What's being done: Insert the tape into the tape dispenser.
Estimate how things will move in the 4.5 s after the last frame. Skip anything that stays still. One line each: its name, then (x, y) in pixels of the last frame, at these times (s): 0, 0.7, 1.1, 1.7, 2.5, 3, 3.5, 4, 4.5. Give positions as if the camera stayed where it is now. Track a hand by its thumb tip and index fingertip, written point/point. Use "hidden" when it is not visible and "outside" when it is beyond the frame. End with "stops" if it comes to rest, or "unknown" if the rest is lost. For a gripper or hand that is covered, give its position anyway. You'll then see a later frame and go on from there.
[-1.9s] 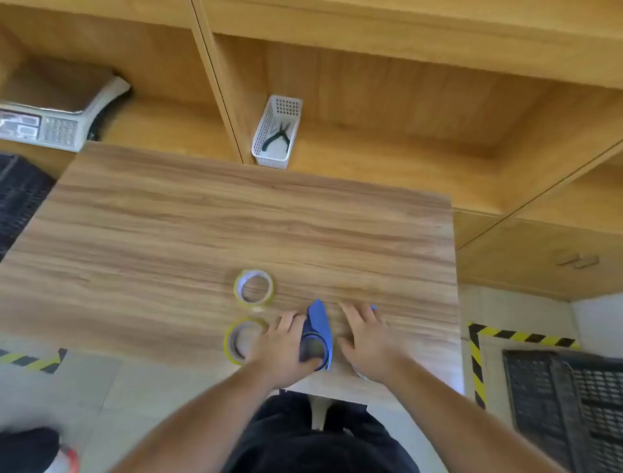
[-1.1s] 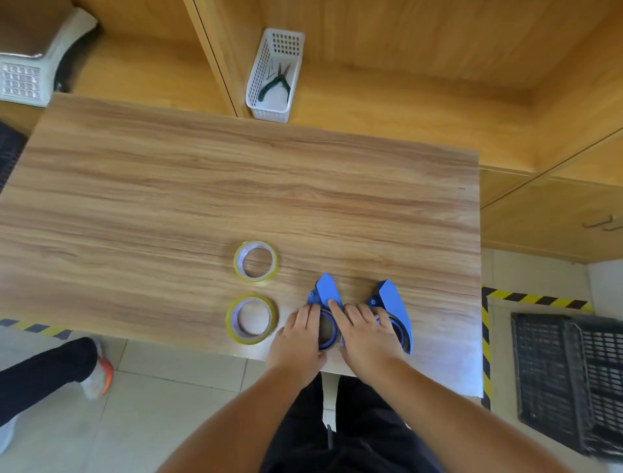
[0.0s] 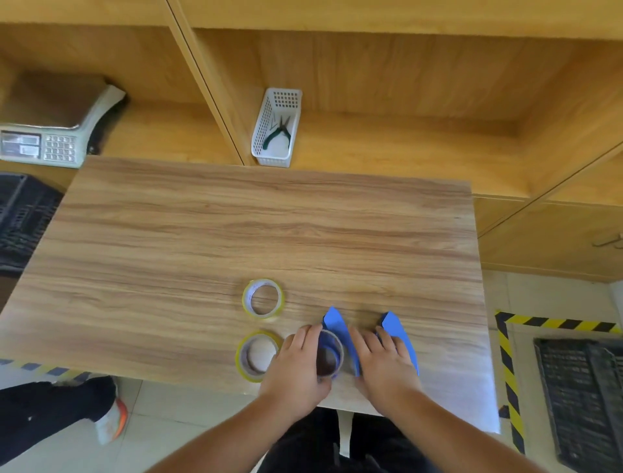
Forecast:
blue tape dispenser: (341, 334) (331, 341) stops
blue tape dispenser: (398, 338) (398, 338) (398, 338) (395, 344) (406, 355) stops
thin red-printed tape roll: (322, 354) (341, 265) stops
thin clear whitish tape roll: (392, 367) (392, 367) (392, 367) (392, 368) (396, 380) (401, 382) (407, 367) (411, 279) (411, 276)
left hand: (328, 370)/(320, 321) (352, 282)/(338, 247) (348, 286)/(335, 248) (390, 396)/(390, 363) (385, 413)/(388, 384) (396, 404)/(401, 370) (402, 403)/(409, 362) (412, 300)/(415, 261) (411, 294)/(415, 257)
right hand: (357, 375)/(356, 323) (426, 372)/(433, 338) (428, 369)/(434, 342) (413, 372)/(403, 328) (450, 394)/(422, 337) (451, 394)/(423, 338) (445, 393)/(428, 336) (476, 383)/(474, 347) (487, 388)/(482, 352)

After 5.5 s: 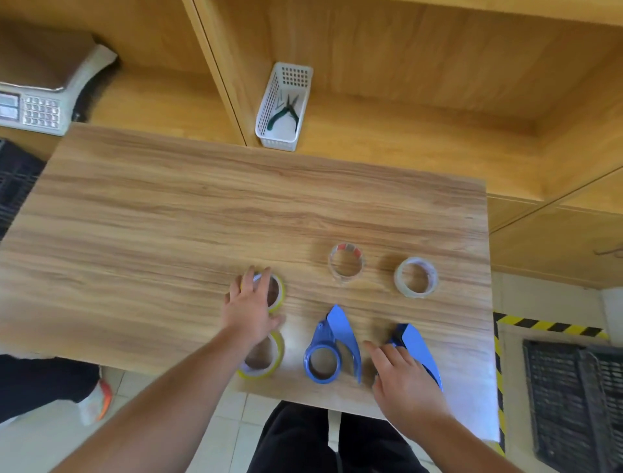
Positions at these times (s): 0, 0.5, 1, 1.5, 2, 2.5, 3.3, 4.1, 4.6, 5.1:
yellow tape roll: (265, 292) (273, 293) (314, 357) (325, 362) stops
yellow tape roll: (260, 353) (260, 353) (260, 353) (260, 353) (260, 353) (259, 351) (381, 384) (415, 390) stops
left hand: (285, 317)/(268, 266) (289, 315)/(276, 267) (328, 381)/(320, 323) (341, 388)/(330, 335) (342, 384)/(323, 332) (280, 375)/(259, 322) (393, 415)/(378, 342) (421, 414)/(403, 351) (412, 409)/(400, 349) (338, 372)/(321, 337)
right hand: (381, 383)/(365, 349) (367, 373)/(360, 334) (366, 371)/(357, 334) (366, 376)/(357, 334) (364, 375)/(355, 332) (377, 382)/(368, 348) (438, 387)/(428, 349) (446, 389)/(431, 349) (443, 389)/(429, 350) (396, 375)/(388, 345)

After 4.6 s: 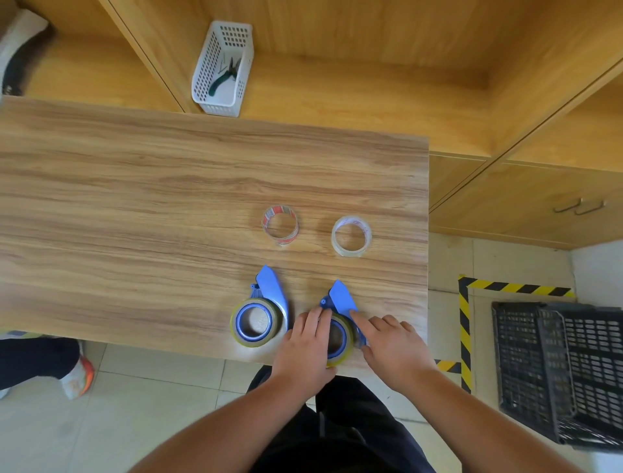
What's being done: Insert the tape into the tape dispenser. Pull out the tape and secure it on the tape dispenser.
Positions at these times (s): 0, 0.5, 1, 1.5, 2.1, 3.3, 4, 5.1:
blue tape dispenser: (265, 298) (267, 298) (266, 299) (259, 298) (287, 281) (272, 294) (264, 303) (224, 326)
yellow tape roll: (255, 322) (257, 318) (257, 321) (250, 320) (277, 308) (266, 340) (272, 347) (241, 384)
left hand: (337, 359)/(327, 304) (262, 327)/(248, 296) (247, 315)/(239, 310) (244, 314)/(234, 313) (261, 302)/(254, 293) (243, 296)/(243, 302) (264, 262)/(257, 264) (230, 294)/(229, 294)
right hand: (363, 339)/(353, 304) (312, 326)/(310, 299) (268, 311)/(287, 286) (258, 317)/(270, 296) (284, 300)/(290, 264) (262, 332)/(251, 315) (260, 335)/(246, 328) (222, 361)/(206, 342)

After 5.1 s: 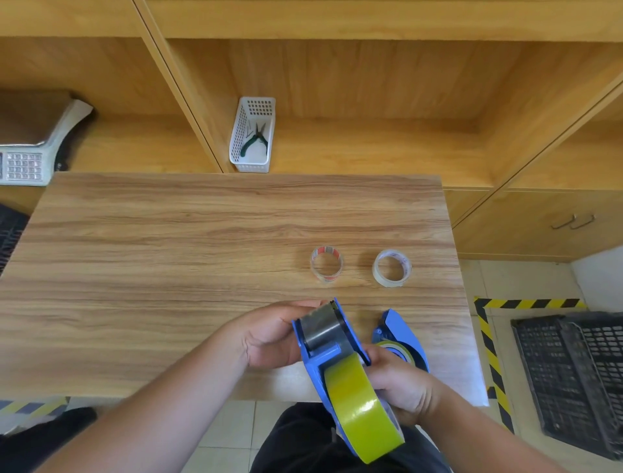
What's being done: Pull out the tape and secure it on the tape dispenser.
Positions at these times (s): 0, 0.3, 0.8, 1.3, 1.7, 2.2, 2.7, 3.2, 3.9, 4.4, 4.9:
blue tape dispenser: (332, 356) (313, 348) (303, 342) (304, 339) (301, 337) (305, 337) (328, 332) stops
blue tape dispenser: (398, 341) (398, 341) (398, 341) (398, 341) (398, 341) (398, 341) (394, 343) (390, 344) (408, 331) (415, 319) (404, 335)
yellow tape roll: (363, 407) (340, 395) (302, 374) (302, 367) (300, 364) (302, 364) (313, 362) stops
yellow tape roll: (393, 361) (393, 361) (393, 361) (393, 361) (393, 361) (393, 361) (393, 365) (391, 367) (413, 357) (412, 343) (420, 368)
left hand: (332, 325)/(340, 325) (316, 323)/(333, 334) (273, 346)/(278, 350) (281, 367)/(287, 359) (285, 370)/(291, 357) (286, 362)/(287, 352) (375, 357)/(365, 338) (385, 357)/(372, 341) (403, 338)/(389, 337) (404, 339)/(390, 341) (407, 343)/(407, 332)
right hand: (339, 388)/(317, 372) (315, 380)/(302, 368) (307, 362)/(310, 348) (314, 358)/(321, 344) (312, 355)/(321, 338) (312, 359)/(327, 331) (402, 337)/(419, 307) (401, 364)/(411, 332) (419, 343)/(415, 317) (422, 340)/(416, 322) (422, 366)/(394, 352)

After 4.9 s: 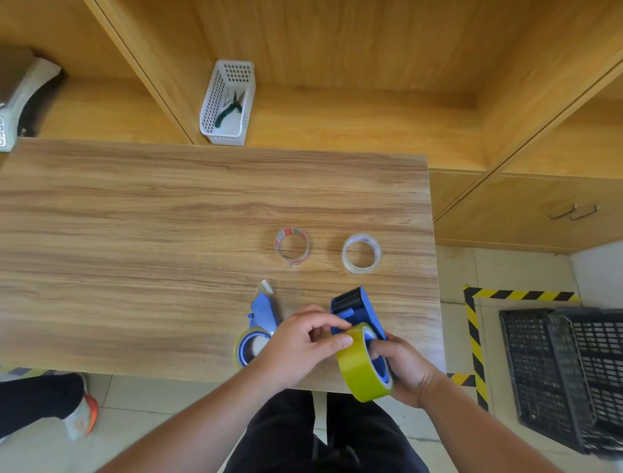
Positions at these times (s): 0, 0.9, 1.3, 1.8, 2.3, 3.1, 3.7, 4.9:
blue tape dispenser: (359, 326) (343, 360) (350, 348) (352, 348) (350, 359) (346, 359) (358, 342) (347, 336)
yellow tape roll: (365, 363) (366, 391) (375, 382) (373, 389) (379, 407) (374, 407) (347, 369) (339, 363)
left hand: (349, 337)/(352, 325) (348, 336)/(348, 341) (350, 317)/(352, 320) (329, 297)/(329, 305) (333, 323)/(341, 325) (335, 340)/(339, 350) (306, 351)/(318, 364) (308, 354)/(314, 354)
right hand: (367, 361)/(343, 344) (351, 386)/(337, 388) (356, 378)/(344, 380) (370, 386)/(345, 377) (362, 392)/(338, 375) (354, 391)/(333, 384) (357, 365)/(357, 355) (349, 360)/(365, 325)

